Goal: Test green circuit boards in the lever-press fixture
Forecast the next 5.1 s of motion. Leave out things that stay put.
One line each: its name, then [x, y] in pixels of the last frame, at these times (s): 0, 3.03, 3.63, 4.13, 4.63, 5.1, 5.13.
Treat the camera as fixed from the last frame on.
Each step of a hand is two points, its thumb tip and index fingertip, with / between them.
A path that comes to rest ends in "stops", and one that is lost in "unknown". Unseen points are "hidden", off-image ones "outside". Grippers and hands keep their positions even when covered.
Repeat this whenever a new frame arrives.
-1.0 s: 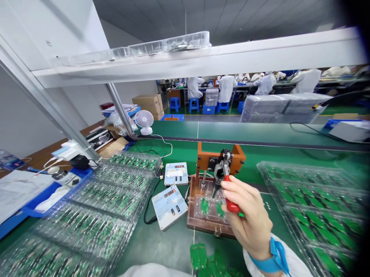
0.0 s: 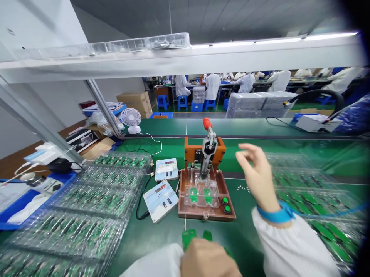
green circuit board: [188, 238] [188, 238] [188, 238] [191, 239] [192, 206] [194, 196] [194, 196]
green circuit board: hidden [232, 257] [232, 257] [233, 259] [220, 209] [209, 197] [209, 196]
right hand: [234, 154]/[234, 147] [286, 231]/[274, 218] [244, 274]/[229, 258] [240, 269]/[229, 262] [223, 218]/[219, 208] [210, 202]/[207, 194] [210, 202]/[207, 194]

